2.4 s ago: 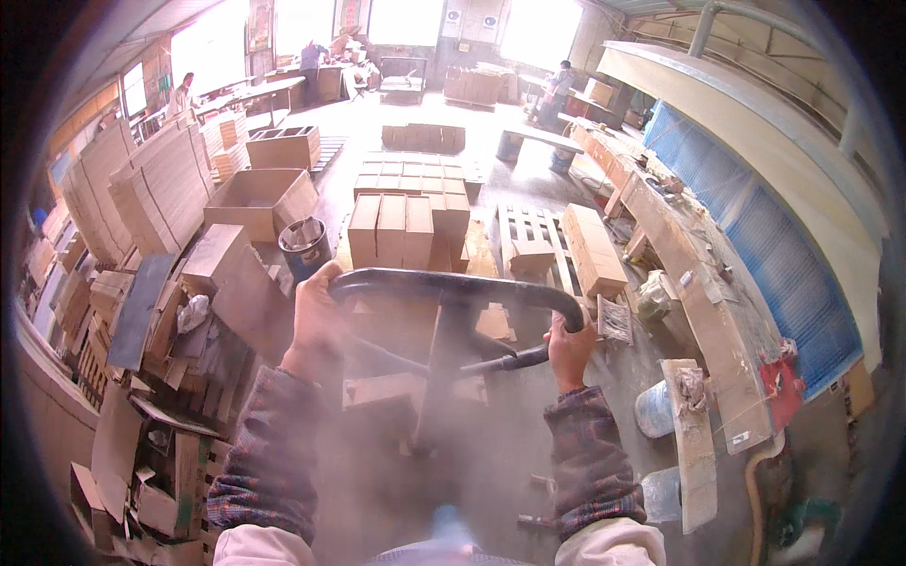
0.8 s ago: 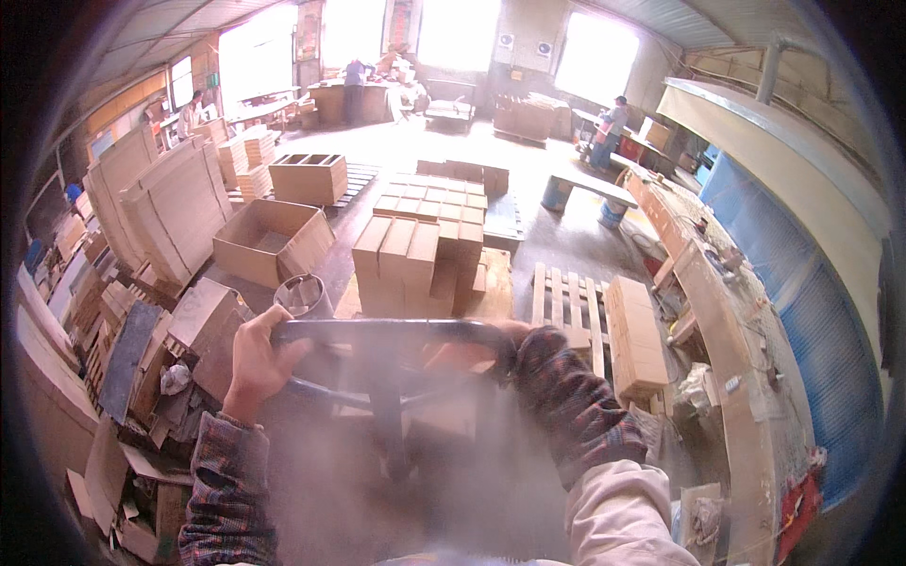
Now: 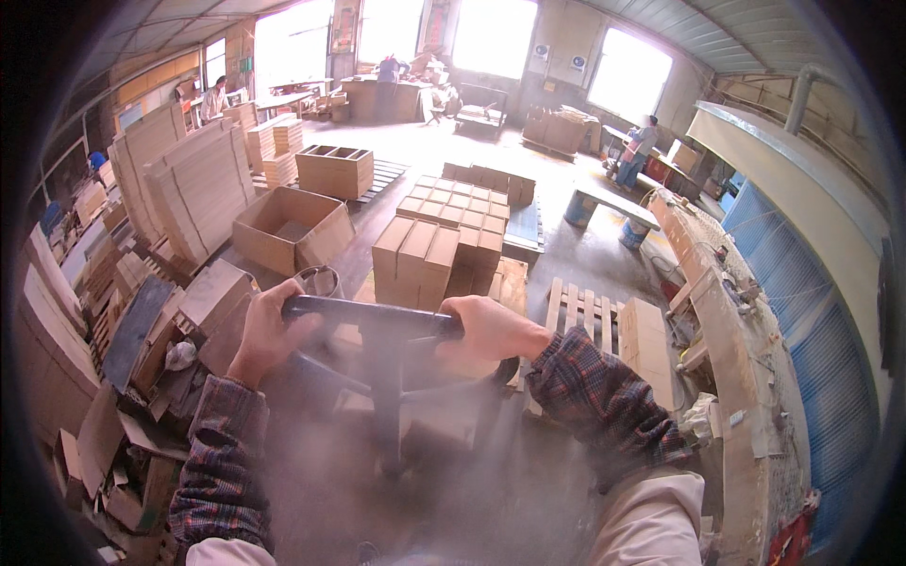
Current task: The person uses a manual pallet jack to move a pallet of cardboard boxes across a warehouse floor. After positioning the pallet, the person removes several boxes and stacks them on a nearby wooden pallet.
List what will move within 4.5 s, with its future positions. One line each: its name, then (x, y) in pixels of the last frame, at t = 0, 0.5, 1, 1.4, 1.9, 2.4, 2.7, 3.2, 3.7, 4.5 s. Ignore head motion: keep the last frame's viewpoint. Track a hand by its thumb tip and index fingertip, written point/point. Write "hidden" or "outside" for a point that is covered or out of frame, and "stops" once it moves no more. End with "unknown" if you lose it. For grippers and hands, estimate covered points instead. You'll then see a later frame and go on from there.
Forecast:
manual pallet jack: (386, 389) (390, 451) (347, 490) (323, 468) (332, 477) (365, 441) stops
left hand: (318, 320)/(302, 311) (292, 432)/(264, 408) outside (194, 523)/(192, 508) (271, 541)/(262, 534) (564, 427)/(566, 413) (626, 430)/(622, 417) (621, 399)/(615, 388) (624, 370)/(616, 362) (670, 296)/(664, 297)
right hand: (440, 352)/(445, 321) (428, 481)/(441, 449) outside outside outside/(490, 564) (574, 516)/(576, 506) (620, 473)/(623, 467) (629, 437)/(630, 433) (631, 404)/(629, 402) (670, 341)/(668, 351)

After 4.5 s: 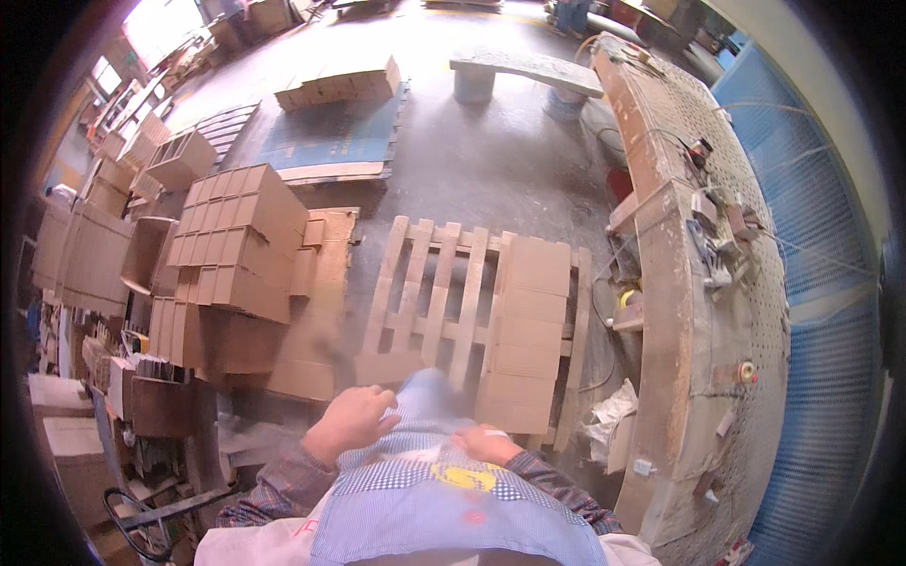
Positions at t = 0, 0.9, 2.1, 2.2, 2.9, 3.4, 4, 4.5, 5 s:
left hand: (396, 419)/(390, 411) (397, 271)/(387, 274) (389, 210)/(392, 226) (382, 219)/(386, 234) (380, 249)/(390, 253) (390, 227)/(396, 236) (366, 235)/(373, 241) (337, 240)/(342, 247) (330, 242)/(334, 252)
right hand: (451, 440)/(459, 439) (450, 278)/(461, 280) (436, 167)/(437, 182) (434, 169)/(436, 180) (404, 144)/(416, 147) (442, 127)/(442, 129) (358, 155)/(363, 153) (342, 194)/(342, 195) (338, 222)/(340, 223)

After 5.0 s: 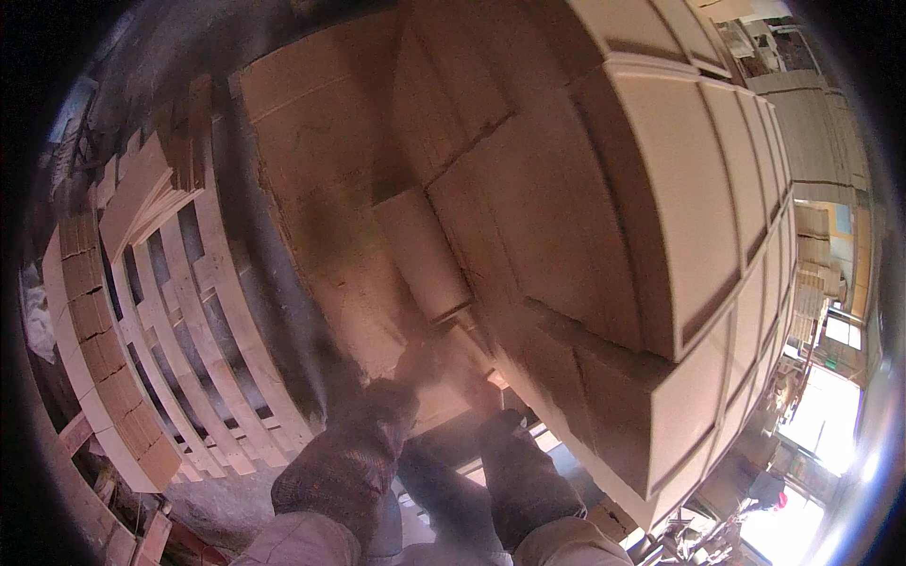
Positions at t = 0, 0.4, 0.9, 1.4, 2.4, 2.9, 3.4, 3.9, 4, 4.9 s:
shallow brown box: (460, 361) (402, 444) (693, 519) (764, 294) (793, 304) stops
shallow brown box: (679, 28) (679, 28) (679, 28) (679, 28) (631, 20) (586, 40) (767, 335) (746, 322) stops
shallow brown box: (623, 25) (623, 25) (623, 25) (623, 25) (511, 57) (487, 57) (761, 361) (731, 367) (731, 370) (727, 359)
left hand: (440, 349)/(421, 334) (351, 422)/(341, 409) outside/(557, 513) (632, 511)/(620, 481) (461, 85)/(436, 115) (431, 94)/(410, 119) (704, 361)/(672, 368) (698, 380)/(682, 388) (697, 381)/(681, 389) (682, 369)/(662, 386)
right hand: (464, 377)/(461, 375) (415, 461)/(417, 462) (629, 491)/(626, 471) (750, 327)/(740, 326) (681, 69)/(681, 65) (650, 78)/(651, 75) (781, 342)/(777, 338) (762, 341)/(765, 341) (754, 360)/(756, 358) (699, 401)/(706, 395)

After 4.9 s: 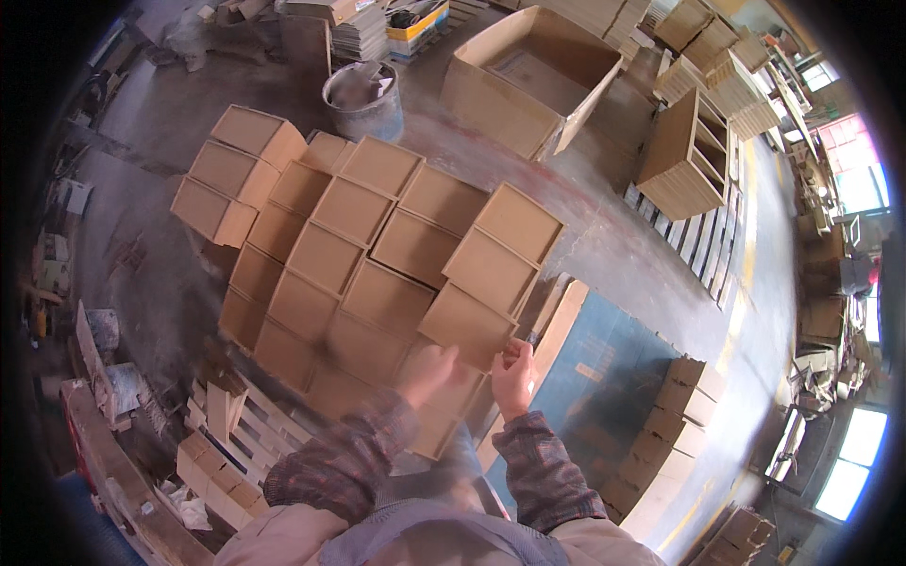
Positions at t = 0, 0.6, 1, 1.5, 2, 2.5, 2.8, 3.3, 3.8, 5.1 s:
left hand: (454, 347)/(455, 363) (467, 302)/(447, 266) (490, 248)/(468, 217) (380, 295)/(373, 282) (250, 313)/(246, 312) (261, 308)/(264, 308) (257, 308)/(263, 309) (259, 341)/(267, 346) (239, 318)/(242, 312) (329, 434)/(333, 424)
right hand: (496, 355)/(510, 344) (504, 312)/(527, 301) (528, 265)/(544, 263) (513, 363)/(524, 356) (520, 446)/(526, 441) (444, 482)/(452, 478) (446, 494)/(453, 489) (441, 494)/(445, 492) (441, 485)/(446, 481) (412, 461)/(406, 447)

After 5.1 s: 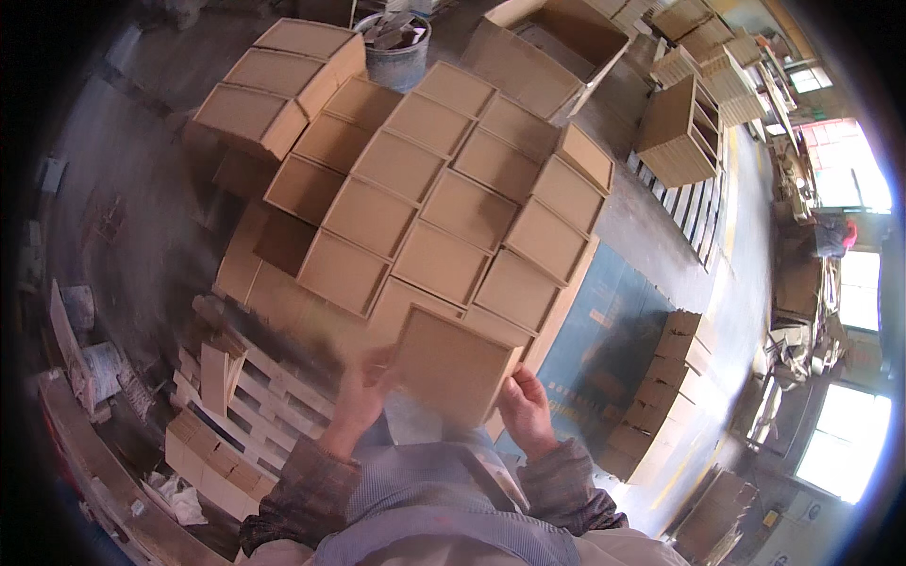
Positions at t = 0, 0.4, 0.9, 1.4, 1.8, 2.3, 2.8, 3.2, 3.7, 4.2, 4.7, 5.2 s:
shallow brown box: (456, 364) (529, 374) (528, 294) stops
shallow brown box: (447, 374) (419, 366) (375, 293) (368, 302) (461, 348) (489, 353) (479, 345) (471, 344) (495, 352) stops
left hand: (392, 368)/(391, 358) (407, 368)/(421, 349) (397, 304)/(389, 289) (340, 283)/(335, 284) (415, 352)/(410, 354) (445, 358)/(435, 347) (445, 316)/(428, 287) (434, 308)/(419, 282) (491, 332)/(509, 294) (506, 332)/(523, 305) (505, 321)/(514, 296) (535, 219)/(544, 202)
right hand: (504, 379)/(494, 366) (570, 381)/(557, 367) (569, 305)/(555, 301) (553, 300)/(555, 311) (514, 396)/(532, 368) (503, 378)/(514, 363) (487, 353)/(517, 332) (466, 372)/(502, 350) (479, 391)/(501, 368) (492, 400)/(497, 379) (494, 399)/(502, 381) (513, 398)/(517, 385)

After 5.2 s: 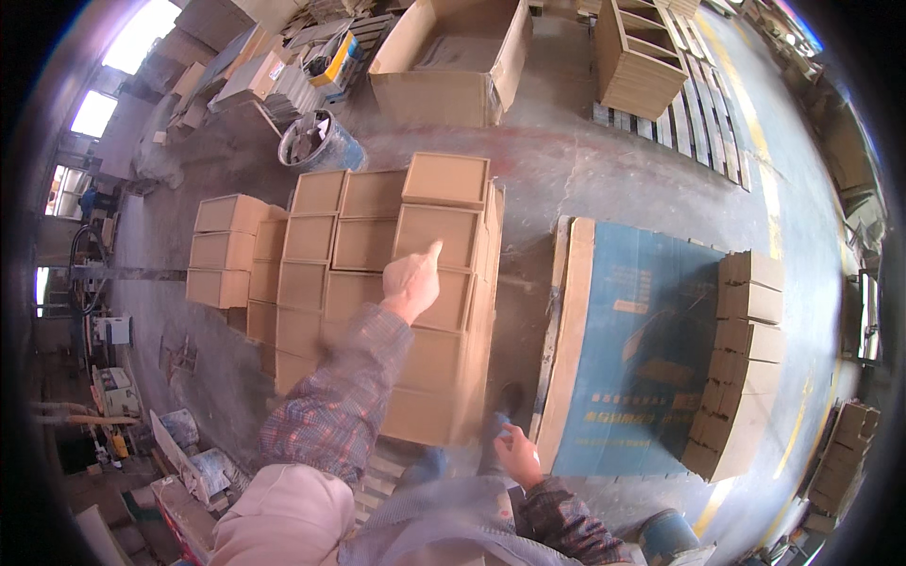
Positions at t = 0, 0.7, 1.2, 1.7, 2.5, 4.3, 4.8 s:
shallow brown box: hidden hidden hidden hidden hidden (285, 402) (347, 436)
left hand: (427, 271)/(436, 246) (424, 209)/(431, 199) (396, 214)/(396, 201) (373, 292)/(369, 272) (332, 453)/(326, 447) (270, 409)/(270, 396) (312, 435)/(319, 424)
right hand: (497, 442)/(506, 425) (513, 440)/(521, 428) (513, 429)/(520, 417) (509, 430)/(515, 419) (423, 443)/(423, 432) (358, 446)/(364, 434) (358, 403)/(361, 408)

